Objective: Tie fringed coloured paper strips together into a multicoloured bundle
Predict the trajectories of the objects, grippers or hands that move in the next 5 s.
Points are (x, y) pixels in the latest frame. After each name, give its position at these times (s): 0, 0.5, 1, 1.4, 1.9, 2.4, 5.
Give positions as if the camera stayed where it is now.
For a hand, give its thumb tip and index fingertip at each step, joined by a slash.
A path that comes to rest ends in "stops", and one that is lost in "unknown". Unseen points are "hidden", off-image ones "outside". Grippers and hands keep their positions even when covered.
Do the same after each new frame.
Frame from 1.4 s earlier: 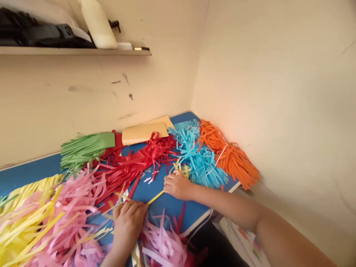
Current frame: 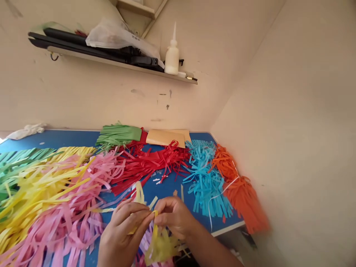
yellow fringed paper tassel: (157, 234) (153, 232) (140, 224) (149, 234) (154, 236) (156, 237) (157, 234)
white string: (230, 185) (230, 185) (230, 185) (230, 185) (230, 185) (230, 185) (188, 189)
left hand: (150, 217)/(153, 216) (135, 217)/(139, 212) (141, 199)/(141, 202) (157, 207)/(158, 211) (159, 216)/(161, 217) (160, 218)/(159, 223) (160, 215)/(156, 212)
right hand: (153, 222)/(157, 217) (140, 203)/(145, 204) (157, 180)/(155, 180) (160, 208)/(164, 202) (163, 212)/(161, 211) (162, 219)/(162, 218) (196, 189)/(194, 194)

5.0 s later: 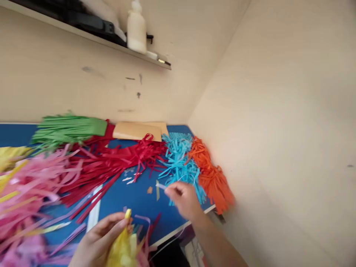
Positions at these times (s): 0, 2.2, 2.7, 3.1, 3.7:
light green fringed paper tassel: hidden hidden (122, 193) (128, 194) (107, 188)
white string: (162, 186) (205, 170) stops

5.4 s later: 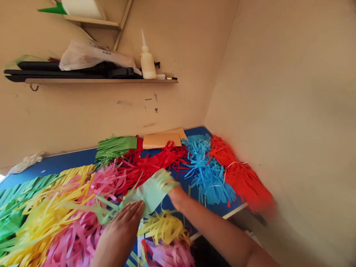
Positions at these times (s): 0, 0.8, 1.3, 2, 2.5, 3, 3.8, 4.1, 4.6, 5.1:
light green fringed paper tassel: (147, 194) (154, 195) (155, 197) (163, 194) (162, 194) (161, 193) stops
left hand: (134, 218)/(146, 203) (132, 209)/(141, 197) (150, 208)/(150, 193) (154, 193)/(152, 198) (153, 194)/(150, 199) (154, 202)/(159, 201) (152, 193)/(151, 199) (152, 192)/(149, 200) (150, 195)/(154, 196) (154, 197)/(155, 195)
right hand: (161, 179)/(159, 176) (171, 199)/(165, 198) (171, 201)/(166, 200) (167, 186)/(172, 190) (165, 186)/(171, 188) (172, 196)/(165, 193) (168, 185)/(171, 187) (168, 185)/(171, 185) (168, 186)/(166, 186) (169, 193)/(167, 193)

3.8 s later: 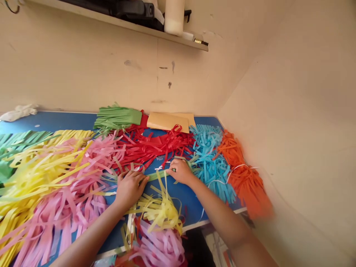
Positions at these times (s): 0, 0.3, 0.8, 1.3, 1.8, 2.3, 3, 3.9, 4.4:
left hand: (149, 176)/(146, 181) (149, 175)/(144, 181) (147, 178)/(151, 179) (150, 180)/(152, 179) (148, 174)/(151, 174) (149, 172)/(150, 176) (148, 173)/(144, 176) (154, 171)/(154, 173) (147, 173)/(146, 174)
right hand: (167, 171)/(170, 174) (166, 170)/(170, 172) (167, 173)/(164, 172) (167, 180)/(165, 180) (161, 170)/(162, 172) (157, 174)/(158, 174) (169, 170)/(171, 171) (158, 170)/(159, 171) (165, 170)/(169, 169)

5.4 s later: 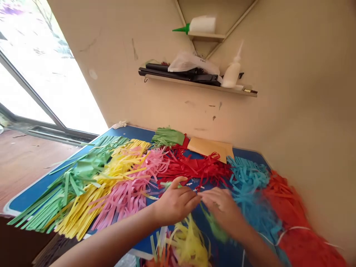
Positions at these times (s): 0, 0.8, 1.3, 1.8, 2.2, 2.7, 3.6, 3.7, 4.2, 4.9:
light green fringed paper tassel: (200, 200) outside outside outside outside outside outside outside outside outside
left hand: (194, 202)/(197, 201) outside outside outside/(177, 266) outside outside outside outside outside outside
right hand: (201, 198)/(198, 207) outside (199, 192)/(196, 193) (195, 178)/(197, 176) outside outside outside outside outside outside

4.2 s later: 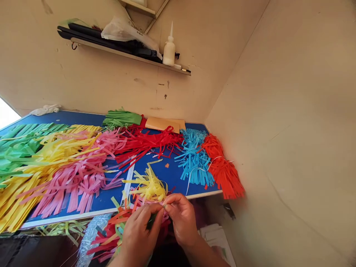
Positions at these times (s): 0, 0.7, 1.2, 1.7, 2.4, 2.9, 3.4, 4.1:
light green fringed paper tassel: (151, 221) (152, 240) (149, 244) (148, 243) (153, 218) (165, 221) (177, 223) hidden
white string: (215, 159) (215, 159) (215, 159) (215, 159) (215, 159) (220, 156) (188, 188) (156, 207)
left hand: (163, 209)/(163, 210) (162, 209)/(164, 209) (160, 212)/(162, 212) (165, 217)/(165, 215) (163, 214)/(161, 211) unknown
right hand: (165, 206)/(166, 204) (164, 208)/(167, 201) (164, 211)/(166, 205) (163, 217)/(168, 213) (162, 214)/(161, 215) (219, 155)/(218, 157) (187, 187)/(184, 192) (159, 212)/(157, 219)

